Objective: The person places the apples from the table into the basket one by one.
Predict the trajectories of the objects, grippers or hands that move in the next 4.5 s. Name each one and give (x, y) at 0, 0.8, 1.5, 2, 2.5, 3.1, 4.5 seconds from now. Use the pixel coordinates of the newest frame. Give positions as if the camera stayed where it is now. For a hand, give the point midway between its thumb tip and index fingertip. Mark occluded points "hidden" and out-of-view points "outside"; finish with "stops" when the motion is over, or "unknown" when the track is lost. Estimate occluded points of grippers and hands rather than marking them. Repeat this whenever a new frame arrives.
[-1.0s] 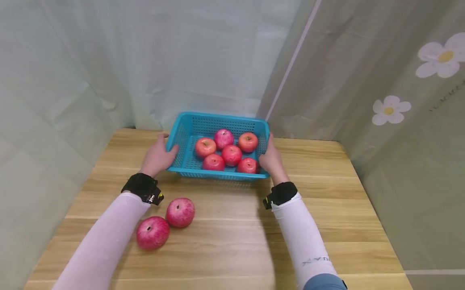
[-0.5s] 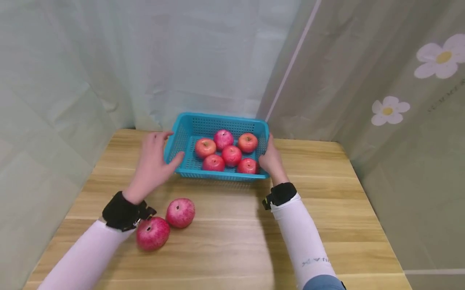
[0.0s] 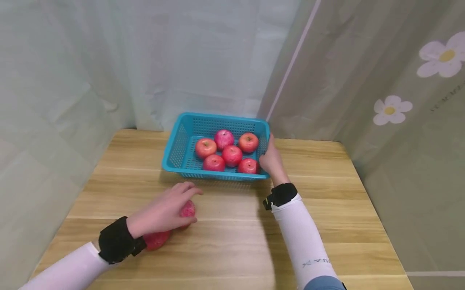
pinkish-red speckled apple: (182, 213) (185, 213) (185, 213) (184, 210) (181, 205) (187, 160) (196, 129)
left hand: (191, 208) (190, 212) (187, 216) (185, 212) (182, 208) (189, 160) (193, 125)

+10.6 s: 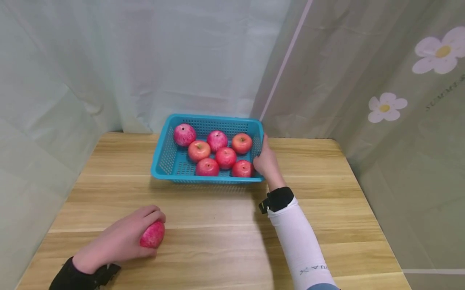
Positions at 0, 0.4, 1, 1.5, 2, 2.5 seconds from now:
pinkish-red speckled apple: (150, 234) (156, 222) (168, 180) (182, 160) (184, 162) (184, 165)
left hand: (153, 238) (159, 225) (171, 183) (183, 159) stops

